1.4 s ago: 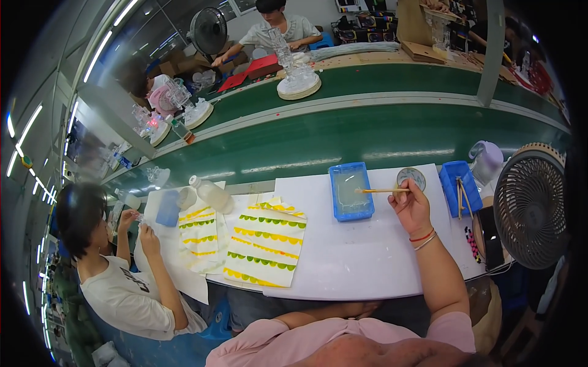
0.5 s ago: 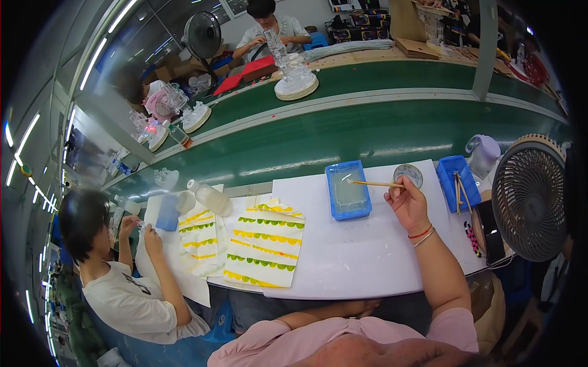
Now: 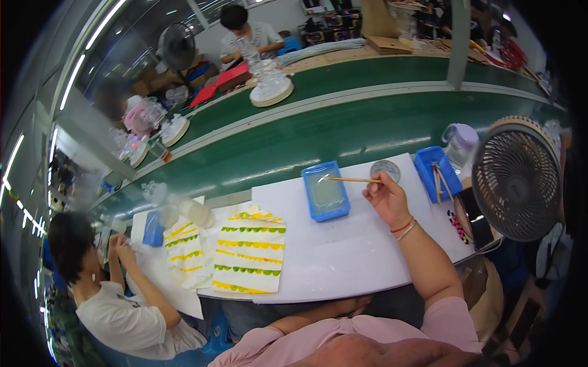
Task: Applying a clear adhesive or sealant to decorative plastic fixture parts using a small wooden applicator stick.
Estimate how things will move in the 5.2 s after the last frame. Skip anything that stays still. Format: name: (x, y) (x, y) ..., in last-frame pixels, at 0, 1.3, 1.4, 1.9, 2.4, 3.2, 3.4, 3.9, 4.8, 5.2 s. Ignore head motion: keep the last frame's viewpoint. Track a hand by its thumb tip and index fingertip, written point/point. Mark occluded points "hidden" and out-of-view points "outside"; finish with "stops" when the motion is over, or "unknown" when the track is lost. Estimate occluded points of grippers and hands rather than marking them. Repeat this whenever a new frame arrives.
thin wooden applicator brush: (355, 180) (358, 176) (360, 176) (358, 179) (356, 178) (357, 179) (358, 176) (362, 192) (361, 198) (345, 197)
clear plastic ornament on a round white base: (155, 192) (155, 192) (155, 192) (155, 192) (155, 192) (155, 192) (155, 192) (224, 170) (248, 194) (257, 201)
left hand: (369, 302)/(372, 295) (371, 300)/(373, 295) (372, 299)/(373, 293) (372, 300)/(370, 302) (372, 298)/(373, 296) (349, 317)/(350, 313) (282, 315)/(294, 314) (213, 160)/(217, 150) (307, 247)/(293, 241) (305, 248)/(298, 230)
right hand: (384, 173)/(377, 177) (388, 172)/(379, 175) (390, 172)/(380, 175) (387, 174)/(378, 178) (386, 175)/(376, 177) (388, 175)/(378, 177) (389, 174)/(380, 175) (389, 178)/(380, 178) (372, 195)/(374, 192) (347, 193)/(349, 192)

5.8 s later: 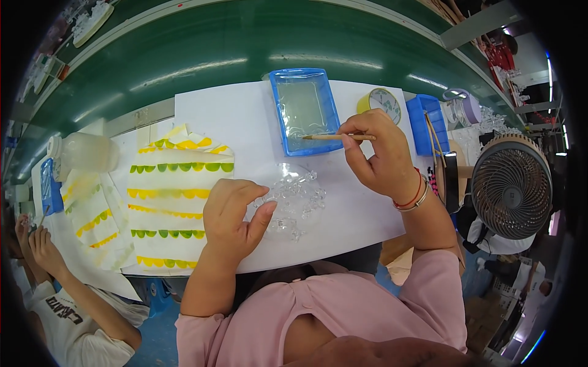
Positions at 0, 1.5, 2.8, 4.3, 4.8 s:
thin wooden applicator brush: (340, 137) (349, 145) (397, 150) (325, 232) (318, 231)
clear plastic ornament on a round white base: (290, 199) (296, 203) (310, 214) (309, 215) (257, 234)
left hand: (277, 201)/(264, 191) (275, 197)/(270, 191) (260, 195)/(257, 190) (267, 195)/(261, 194) (277, 193)/(268, 193)
right hand: (349, 137)/(347, 129) (358, 150)/(346, 138) (414, 158)/(421, 149) (343, 248)/(347, 250) (346, 246)/(345, 248)

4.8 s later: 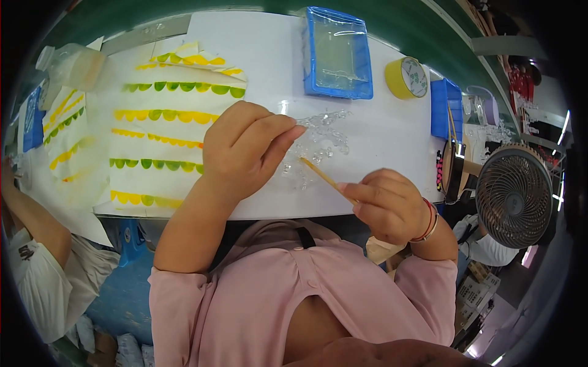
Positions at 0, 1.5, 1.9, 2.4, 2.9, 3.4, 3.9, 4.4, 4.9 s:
thin wooden applicator brush: (332, 183) (302, 188) (301, 188) (315, 164) (298, 181) (306, 156) (319, 140) (334, 158) (350, 174)
left hand: (297, 129)/(290, 123) (305, 128)/(298, 117) (306, 127)/(299, 116) (308, 127)/(299, 117) (304, 129)/(293, 123) (295, 131)/(286, 122) (292, 127)/(291, 119) (291, 126)/(289, 115) (289, 128)/(290, 114)
right hand: (358, 205)/(363, 206) (324, 220)/(320, 229) (326, 216)/(319, 217) (340, 165)/(328, 168) (317, 222)/(314, 223) (328, 192)/(320, 178) (336, 165)/(332, 154) (349, 191)/(345, 177) (355, 192)/(362, 187)

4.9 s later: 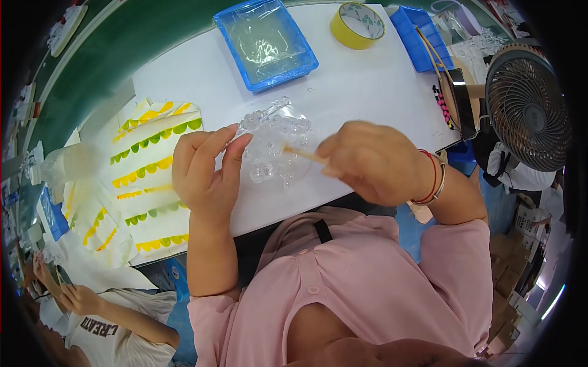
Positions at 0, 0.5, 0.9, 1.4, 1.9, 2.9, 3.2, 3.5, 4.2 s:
thin wooden applicator brush: (314, 158) (318, 156) (312, 157) (308, 153) (315, 149) (346, 141) (378, 129) (364, 130) (364, 148)
clear plastic ornament on a round white base: (275, 144) (276, 145) (274, 144) (273, 144) (274, 144) (269, 143) (265, 148) stops
left hand: (245, 136)/(232, 127) (245, 138)/(231, 129) (244, 139)/(230, 128) (242, 138)/(229, 129) (243, 139)/(228, 130) (227, 142)/(210, 136) (222, 154)/(204, 150) (219, 154)/(204, 156) (217, 154)/(205, 150)
right hand: (330, 173)/(329, 167) (324, 167)/(328, 160) (329, 174)/(328, 169) (337, 170)/(332, 172) (335, 157)/(323, 150) (371, 153)/(371, 154) (398, 131)/(403, 123) (375, 129)/(379, 121) (367, 150)/(380, 145)

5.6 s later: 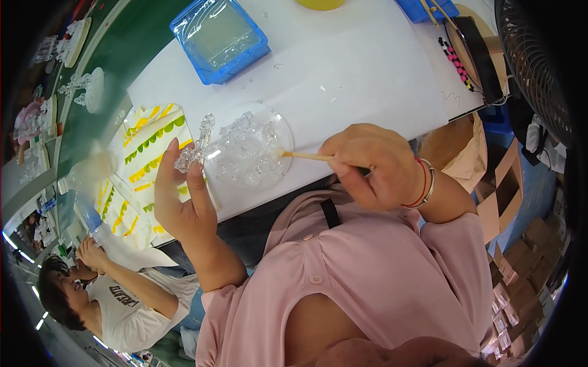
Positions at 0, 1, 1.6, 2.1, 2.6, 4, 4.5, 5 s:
thin wooden applicator brush: (326, 159) (334, 164) (345, 154) (330, 170) (319, 123) (310, 148) (311, 133) (318, 134)
left hand: (192, 162)/(173, 145) (204, 171)/(187, 153) (213, 176)/(192, 158) (225, 177)/(200, 161) (216, 171)/(188, 159) (220, 167)/(194, 154) (231, 177)/(207, 167) (235, 176)/(205, 160)
right hand: (336, 158)/(339, 155) (350, 167)/(354, 169) (354, 155)/(358, 154) (352, 170)/(352, 171) (329, 120)/(329, 116) (326, 151)/(326, 153) (328, 134)/(327, 135) (335, 136)/(334, 135)

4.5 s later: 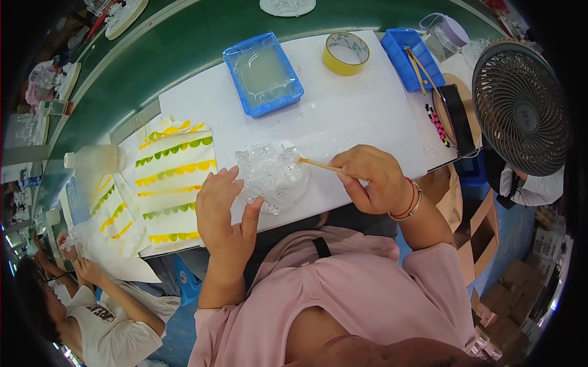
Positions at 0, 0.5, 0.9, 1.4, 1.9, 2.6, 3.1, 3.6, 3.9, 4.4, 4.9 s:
thin wooden applicator brush: (331, 168) (336, 169) (336, 189) (336, 189) (370, 147) (311, 74) (359, 156) (341, 166) (339, 174) (334, 175) (320, 201)
clear plastic ornament on a round white base: (271, 176) (271, 177) (273, 176) (273, 177) (265, 173) (259, 169) (262, 170) (264, 170) (266, 170) (264, 174) (265, 178)
left hand: (255, 196)/(240, 181) (259, 195)/(238, 175) (257, 196)/(236, 179) (259, 197)/(239, 180) (254, 194)/(233, 180) (257, 190)/(235, 179) (258, 192)/(232, 175) (245, 197)/(223, 175) (245, 200)/(231, 183) (251, 202)/(235, 190) (258, 206)/(242, 198)
right hand: (341, 171)/(344, 170) (346, 173)/(349, 170) (345, 194)/(349, 193) (348, 194)/(350, 191) (391, 150)/(398, 140) (315, 71)/(318, 63) (376, 153)/(381, 144) (348, 163)/(352, 157) (347, 170)/(350, 164) (342, 178)/(344, 174) (328, 200)/(329, 198)

